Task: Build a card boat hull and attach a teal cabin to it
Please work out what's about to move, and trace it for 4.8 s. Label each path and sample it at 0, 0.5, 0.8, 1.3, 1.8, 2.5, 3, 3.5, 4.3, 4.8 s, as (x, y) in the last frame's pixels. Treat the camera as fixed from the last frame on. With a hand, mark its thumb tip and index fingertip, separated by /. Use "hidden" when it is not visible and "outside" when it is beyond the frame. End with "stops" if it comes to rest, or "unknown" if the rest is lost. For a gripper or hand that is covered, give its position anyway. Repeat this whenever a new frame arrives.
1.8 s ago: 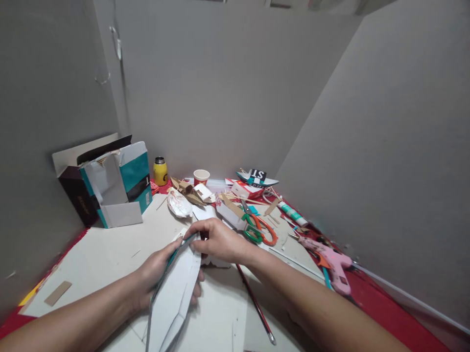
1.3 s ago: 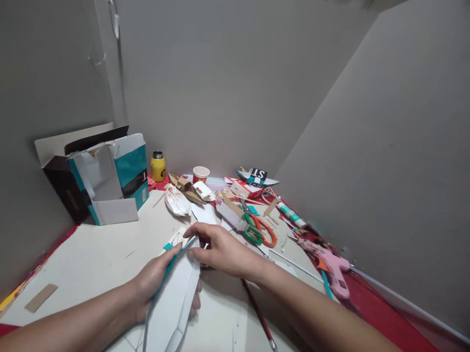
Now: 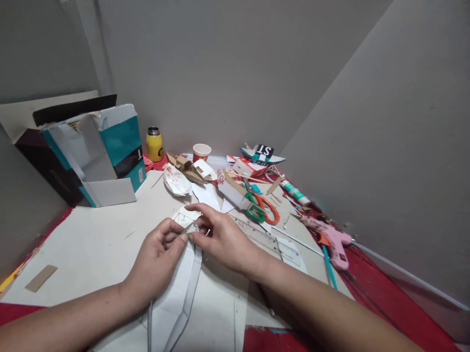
teal and white card boat hull: (176, 291) (177, 290) (177, 289) (176, 287) (172, 295) (174, 301) (176, 304) (182, 280) (182, 289) (178, 290)
left hand: (192, 235)/(186, 240) (189, 233)/(185, 236) (189, 232)/(188, 229) (194, 231)/(189, 229) (191, 232)/(190, 233) (189, 243)/(192, 232) (190, 244)/(192, 228) (194, 237)/(191, 227) (183, 229)/(193, 230) unknown
right hand: (195, 235)/(183, 212) (192, 232)/(199, 237) (192, 234)/(197, 233) (200, 236)/(193, 235) (198, 240)/(192, 241) (197, 245)/(191, 245) (189, 240)/(190, 245) (197, 226)/(198, 232) (193, 229)/(192, 235) (186, 235)/(191, 237)

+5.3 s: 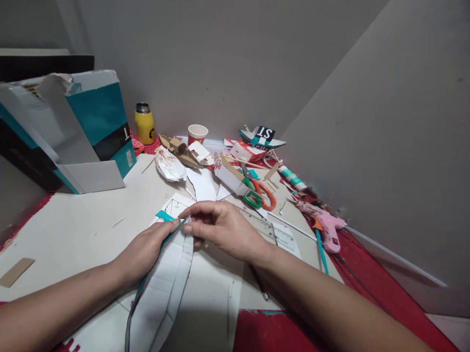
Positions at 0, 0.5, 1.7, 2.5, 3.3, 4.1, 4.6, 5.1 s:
teal and white card boat hull: (163, 288) (160, 289) (159, 267) (183, 293) (181, 266) (179, 253) (167, 220) (174, 230)
left hand: (174, 227)/(187, 228) (178, 219)/(190, 228) (168, 210)/(183, 221) (167, 290)/(200, 258) (179, 271)/(192, 270) (190, 250)/(209, 233) (165, 220)/(173, 202) (176, 237)/(184, 211)
right hand: (179, 231)/(180, 223) (183, 230)/(185, 224) (180, 230)/(181, 219) (220, 331)/(197, 255) (206, 269)/(189, 253) (208, 230)/(185, 220) (286, 189)/(270, 190) (322, 217)/(335, 214)

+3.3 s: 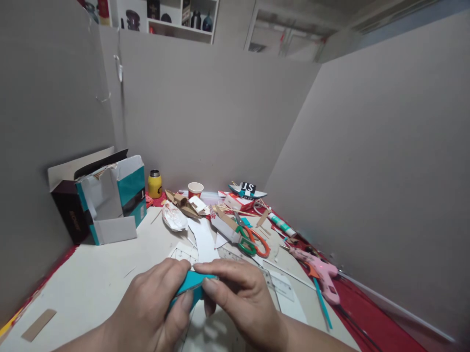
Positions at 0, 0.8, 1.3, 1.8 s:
teal and white card boat hull: (189, 288) (189, 280) (178, 262) (184, 271)
left hand: (189, 296)/(196, 296) (195, 277)/(207, 268) (178, 261)/(182, 248) (185, 276)/(190, 255)
right hand: (204, 288)/(194, 273) (205, 263)/(192, 257) (262, 238)/(254, 238) (316, 267)/(328, 264)

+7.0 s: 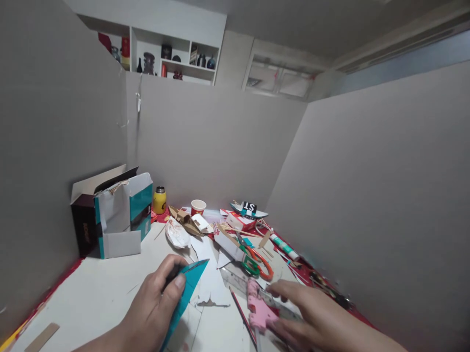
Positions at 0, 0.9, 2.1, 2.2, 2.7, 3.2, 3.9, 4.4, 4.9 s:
teal and white card boat hull: (184, 293) (221, 307) (215, 291) (214, 291) (205, 271) (183, 297) (193, 311) (197, 312) (201, 323)
left hand: (185, 275)/(191, 277) (223, 281)/(228, 285) (213, 288)/(222, 277) (213, 292)/(223, 282) (203, 269)/(210, 263) (193, 239)/(210, 267) (203, 253)/(229, 297) (203, 250)/(207, 264) (204, 266)/(208, 270)
right hand: (273, 314)/(267, 300) (243, 276)/(240, 270) (226, 296)/(221, 269) (223, 291)/(219, 273) (211, 267)/(216, 266) (229, 234)/(219, 234) (213, 263)/(211, 246) (215, 262)/(219, 268) (210, 270)/(213, 280)

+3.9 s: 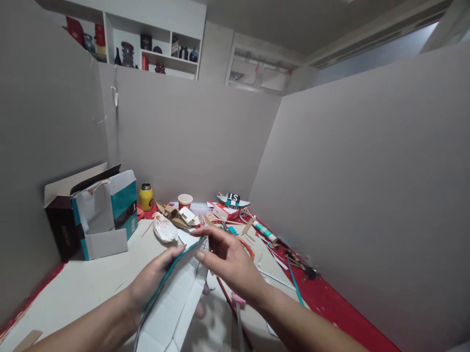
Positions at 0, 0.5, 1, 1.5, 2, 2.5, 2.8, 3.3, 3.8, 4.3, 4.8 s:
teal and white card boat hull: (175, 298) (180, 299) (184, 308) (184, 314) (194, 344) outside (200, 345) (196, 342) (196, 328) (193, 308) (199, 284)
left hand: (185, 244)/(207, 281) (184, 242)/(189, 255) (186, 257)/(190, 260) (188, 255)/(191, 259) (186, 280)/(186, 284) (188, 281)/(187, 289) (191, 288)/(180, 293) (192, 283)/(187, 296) (201, 278)/(197, 286) (199, 260)/(219, 284) (206, 271)/(217, 279)
right hand: (193, 252)/(192, 237) (196, 251)/(200, 256) (192, 259)/(195, 268) (194, 256)/(195, 264) (191, 285)/(191, 291) (194, 293)/(193, 282) (197, 285)/(196, 282) (202, 283)/(199, 284) (204, 277)/(202, 279) (212, 266)/(211, 263) (210, 276)/(203, 264)

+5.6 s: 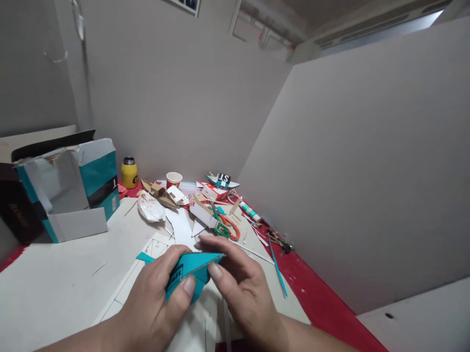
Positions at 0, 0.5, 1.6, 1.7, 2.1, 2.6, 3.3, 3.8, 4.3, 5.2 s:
teal and white card boat hull: (189, 274) (181, 270) (182, 307) (182, 311) (173, 320) (168, 309) (171, 300) (188, 308) (188, 310) (200, 318)
left hand: (197, 276)/(199, 267) (198, 281)/(193, 252) (194, 258)/(205, 242) (194, 256)/(203, 246) (197, 260)/(201, 262) (188, 247)/(190, 245) (183, 238)/(186, 240) (189, 250)/(186, 257) (191, 261)/(186, 268) (198, 271)/(196, 278)
right hand: (209, 264)/(202, 241) (201, 261)/(193, 274) (199, 265)/(189, 277) (199, 268)/(190, 282) (199, 277)/(193, 304) (210, 264)/(198, 279) (193, 259)/(191, 279) (197, 255)/(194, 270) (201, 248)/(199, 263) (201, 256)/(202, 261)

